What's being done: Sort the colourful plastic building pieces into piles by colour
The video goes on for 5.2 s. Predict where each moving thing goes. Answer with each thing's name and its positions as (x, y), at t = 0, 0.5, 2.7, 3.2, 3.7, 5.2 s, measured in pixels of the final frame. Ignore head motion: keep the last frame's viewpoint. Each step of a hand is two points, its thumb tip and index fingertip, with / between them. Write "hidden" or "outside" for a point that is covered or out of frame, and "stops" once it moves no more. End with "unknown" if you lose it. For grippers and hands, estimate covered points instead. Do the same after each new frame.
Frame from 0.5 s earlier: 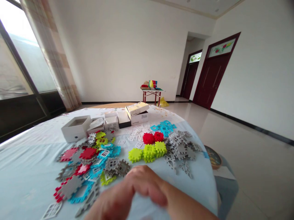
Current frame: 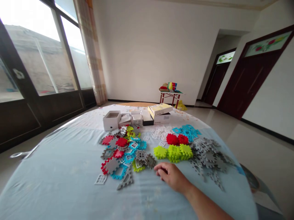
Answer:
grey toothed plastic piece: (150, 161) (150, 161) (151, 160) (199, 151) hidden hidden
grey lattice plastic piece: (142, 156) (142, 156) (142, 156) (142, 156) (142, 156) (145, 175)
right hand: (159, 171)/(154, 172) (156, 169)/(154, 166) (151, 171)/(153, 151) (197, 155)/(201, 144) (181, 151)/(182, 142) (142, 189)/(140, 165)

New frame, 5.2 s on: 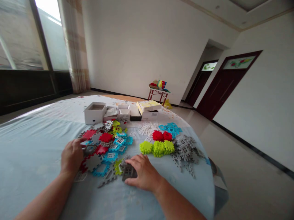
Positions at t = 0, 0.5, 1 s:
grey lattice plastic piece: (129, 172) (176, 140) hidden
right hand: (126, 185)/(126, 162) (174, 142)/(178, 132) (160, 147)/(159, 138)

